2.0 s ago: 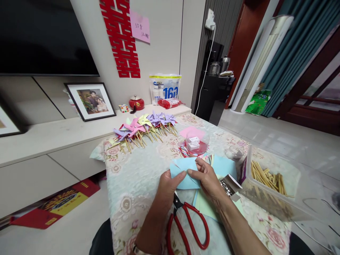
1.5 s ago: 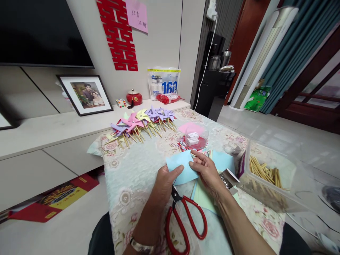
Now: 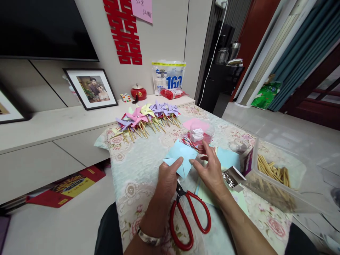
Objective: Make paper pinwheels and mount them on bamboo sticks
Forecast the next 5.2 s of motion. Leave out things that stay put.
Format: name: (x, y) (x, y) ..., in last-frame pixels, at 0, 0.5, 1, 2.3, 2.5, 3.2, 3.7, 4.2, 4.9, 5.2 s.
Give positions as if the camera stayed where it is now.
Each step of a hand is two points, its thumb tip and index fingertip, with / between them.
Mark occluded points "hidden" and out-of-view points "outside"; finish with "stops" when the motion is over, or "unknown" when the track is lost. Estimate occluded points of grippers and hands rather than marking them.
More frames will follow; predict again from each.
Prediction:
left hand: (185, 157)/(183, 153) (183, 157)/(180, 154) (183, 158)/(181, 157) (187, 160)/(186, 161) (186, 159)/(184, 160) (185, 159)/(182, 159) (184, 159)/(183, 159) (186, 160)/(185, 163) (188, 162)/(186, 168) (186, 161)/(183, 165)
right hand: (192, 159)/(198, 141) (186, 169)/(179, 171) (184, 169)/(183, 173) (191, 161)/(191, 166) (190, 163)/(189, 165) (187, 168)/(182, 169) (188, 165)/(189, 169) (189, 164)/(191, 169) (190, 165)/(191, 170) (199, 155)/(199, 153)

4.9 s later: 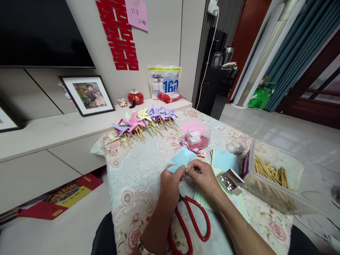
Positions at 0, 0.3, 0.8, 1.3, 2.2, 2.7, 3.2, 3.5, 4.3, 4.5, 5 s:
light blue pinwheel paper: (182, 158) (183, 162) (187, 170) (188, 171) (182, 165) (179, 164) (177, 164) (177, 164) (180, 166) stops
left hand: (185, 166)/(183, 172) (183, 166)/(180, 170) (188, 174)/(182, 180) (189, 174)/(184, 176) (185, 166)/(185, 162) (179, 164)/(178, 163) (181, 165)/(180, 166) (183, 166)/(182, 165) (186, 169)/(186, 167) stops
right hand: (187, 169)/(189, 174) (196, 159)/(196, 156) (191, 173)/(190, 148) (192, 174)/(189, 149) (191, 166)/(192, 148) (190, 167)/(186, 161) (188, 172)/(182, 173) (186, 173)/(183, 175) (188, 170)/(189, 176) stops

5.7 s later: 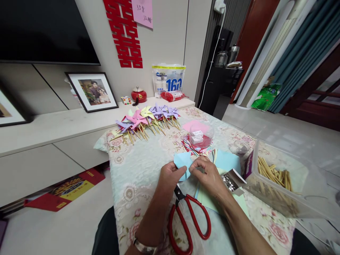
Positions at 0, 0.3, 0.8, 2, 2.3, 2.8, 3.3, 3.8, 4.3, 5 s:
light blue pinwheel paper: (183, 164) (183, 163) (190, 172) (192, 178) (193, 176) (193, 166) (190, 166) (186, 166) (181, 165) (181, 166)
left hand: (190, 167)/(187, 166) (191, 167)/(188, 166) (191, 173)/(192, 172) (192, 184)/(192, 183) (194, 180)/(192, 179) (194, 168)/(193, 163) (192, 167)/(191, 164) unknown
right hand: (192, 168)/(192, 172) (192, 168)/(193, 172) (199, 159)/(198, 150) (197, 182)/(187, 157) (197, 180)/(188, 155) (194, 166)/(196, 147) (191, 166)/(192, 150) (193, 166)/(193, 149) (191, 169)/(186, 162) (190, 174)/(184, 175)

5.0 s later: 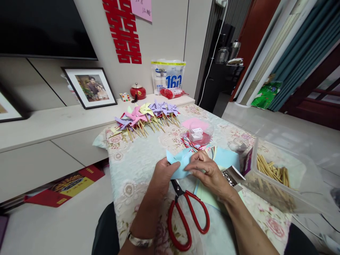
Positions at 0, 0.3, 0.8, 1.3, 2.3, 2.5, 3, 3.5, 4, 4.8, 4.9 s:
light blue pinwheel paper: (180, 163) (181, 163) (182, 164) (183, 165) (183, 166) (183, 166) (189, 176) (189, 175) (189, 175) (189, 162) (188, 162)
left hand: (183, 164)/(182, 162) (184, 163)/(181, 163) (187, 165)/(185, 165) (188, 167)/(185, 167) (188, 168)/(186, 169) (187, 168)/(186, 169) (191, 178)/(190, 178) (190, 179)/(189, 180) (193, 179)/(192, 174) (191, 163)/(189, 163) (190, 163)/(188, 164)
right hand: (189, 170)/(184, 171) (188, 170)/(185, 174) (189, 169)/(190, 174) (191, 168)/(191, 173) (190, 169)/(190, 173) (190, 167)/(191, 172) (193, 172)/(190, 148) (196, 178)/(186, 153) (197, 178)/(186, 152) (191, 163)/(196, 143) (191, 162)/(195, 144)

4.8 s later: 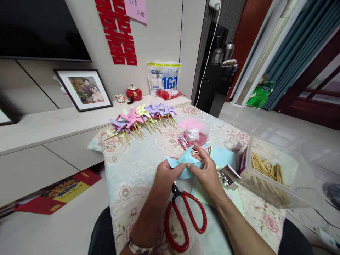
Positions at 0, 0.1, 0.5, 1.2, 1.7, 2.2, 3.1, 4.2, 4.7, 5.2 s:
light blue pinwheel paper: (185, 163) (185, 163) (184, 165) (181, 165) (178, 164) (177, 165) (177, 165) (179, 166) stops
left hand: (187, 164)/(186, 164) (186, 163)/(185, 164) (186, 165)/(185, 165) (184, 164)/(184, 161) (180, 162)/(181, 160) (181, 164)/(180, 164) (182, 164)/(177, 169) (183, 166)/(179, 168) stops
right hand: (187, 163)/(192, 143) (187, 163)/(191, 144) (187, 164)/(189, 144) (188, 165)/(185, 151) (188, 170)/(183, 164) (186, 172)/(183, 173) (187, 167)/(186, 170) (187, 168)/(186, 171) (204, 157)/(202, 155) (232, 180)/(231, 187)

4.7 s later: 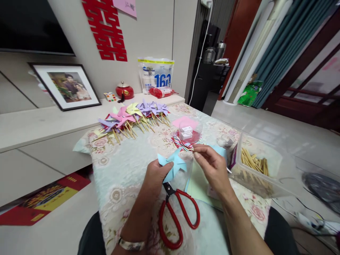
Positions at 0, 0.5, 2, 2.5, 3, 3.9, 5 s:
light blue pinwheel paper: (174, 164) (175, 164) (175, 164) (175, 163) (172, 157) (176, 159) (175, 162)
left hand: (176, 163)/(173, 164) (177, 164)/(173, 165) (177, 164)/(173, 167) (176, 163)/(174, 164) (173, 158)/(173, 159) (176, 160)/(177, 161) (181, 162)/(181, 159)
right hand: (197, 154)/(195, 152) (224, 176)/(223, 183) (212, 170)/(211, 171) (211, 167)/(211, 171) (180, 162)/(176, 161) (184, 163)/(180, 164) (184, 164)/(182, 169)

